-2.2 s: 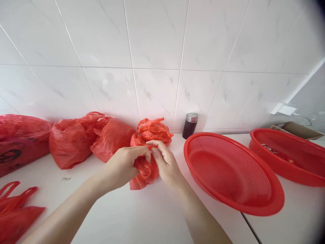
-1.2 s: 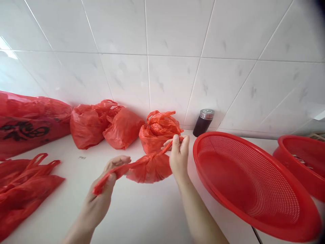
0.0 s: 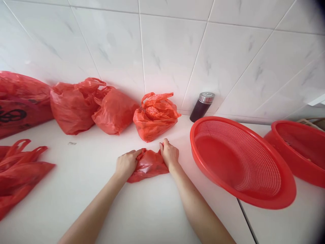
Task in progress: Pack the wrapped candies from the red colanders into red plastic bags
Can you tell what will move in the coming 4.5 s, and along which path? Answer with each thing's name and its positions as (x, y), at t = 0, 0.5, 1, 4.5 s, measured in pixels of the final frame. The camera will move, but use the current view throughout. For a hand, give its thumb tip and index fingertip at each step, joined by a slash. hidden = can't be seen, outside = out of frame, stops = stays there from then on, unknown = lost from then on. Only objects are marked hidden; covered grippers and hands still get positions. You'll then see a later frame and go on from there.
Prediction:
small red plastic bag: (148, 165) (149, 166) (148, 167) (51, 175)
red plastic colander: (299, 151) (299, 151) (299, 151) (233, 156)
left hand: (136, 157)/(144, 151) (131, 158)/(136, 162) (114, 161)/(113, 155) (183, 133)/(185, 132)
right hand: (161, 144)/(163, 145) (169, 141)/(169, 143) (171, 138)/(171, 141) (290, 203)/(288, 189)

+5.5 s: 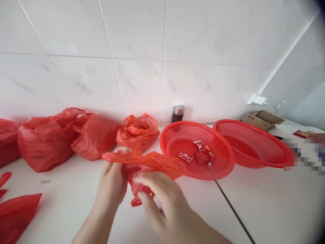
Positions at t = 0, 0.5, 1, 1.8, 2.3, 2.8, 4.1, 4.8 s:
small red plastic bag: (145, 169) (118, 202) (137, 222) (156, 226) (170, 225) (165, 209) (171, 203) (161, 203)
red and white wrapped candies: (197, 155) (197, 155) (197, 155) (197, 155) (191, 151) (184, 150) (169, 180) (162, 198)
right hand: (147, 195)/(135, 185) (150, 198)/(147, 177) (160, 201)/(156, 192) (169, 210)/(168, 218) (180, 159)/(174, 150) (181, 157)/(177, 152) (175, 190)/(173, 174) (170, 212)/(166, 188)

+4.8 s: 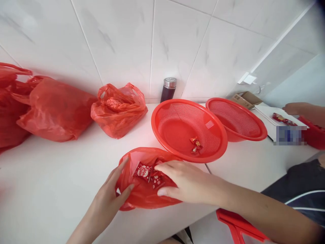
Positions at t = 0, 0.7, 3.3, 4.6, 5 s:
small red plastic bag: (150, 180) (154, 179) hidden (108, 170) (101, 178)
left hand: (131, 181)/(126, 159) (117, 189)/(107, 165) unknown
right hand: (159, 188)/(155, 166) (196, 144)/(194, 142) unknown

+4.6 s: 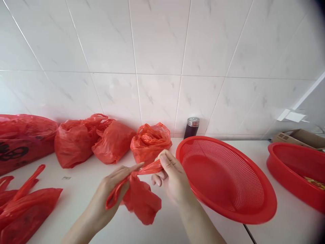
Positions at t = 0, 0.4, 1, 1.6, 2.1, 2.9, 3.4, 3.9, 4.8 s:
small red plastic bag: (141, 198) (134, 204) (133, 213) (138, 209) (139, 207) (114, 219) outside (36, 242) outside
right hand: (163, 153)/(165, 168) (172, 147)/(172, 156) (140, 184)/(138, 188) (162, 172)/(160, 173) (167, 169)/(166, 169) (145, 168)/(148, 164) (133, 194)/(133, 192) (133, 196)/(132, 196) (131, 196)/(131, 197)

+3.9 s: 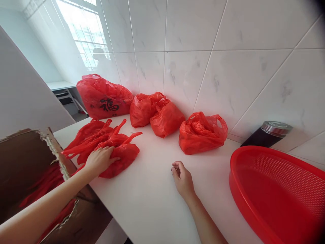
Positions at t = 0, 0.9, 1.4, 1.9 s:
small red plastic bag: (120, 159) (114, 157) (111, 156) (111, 156)

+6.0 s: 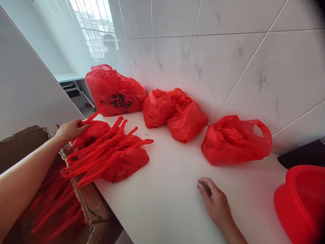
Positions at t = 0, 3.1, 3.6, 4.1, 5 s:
red plastic colander: (303, 203) (303, 203) (303, 203) outside hidden
right hand: (200, 184)/(198, 186) (247, 234)/(233, 223) unknown

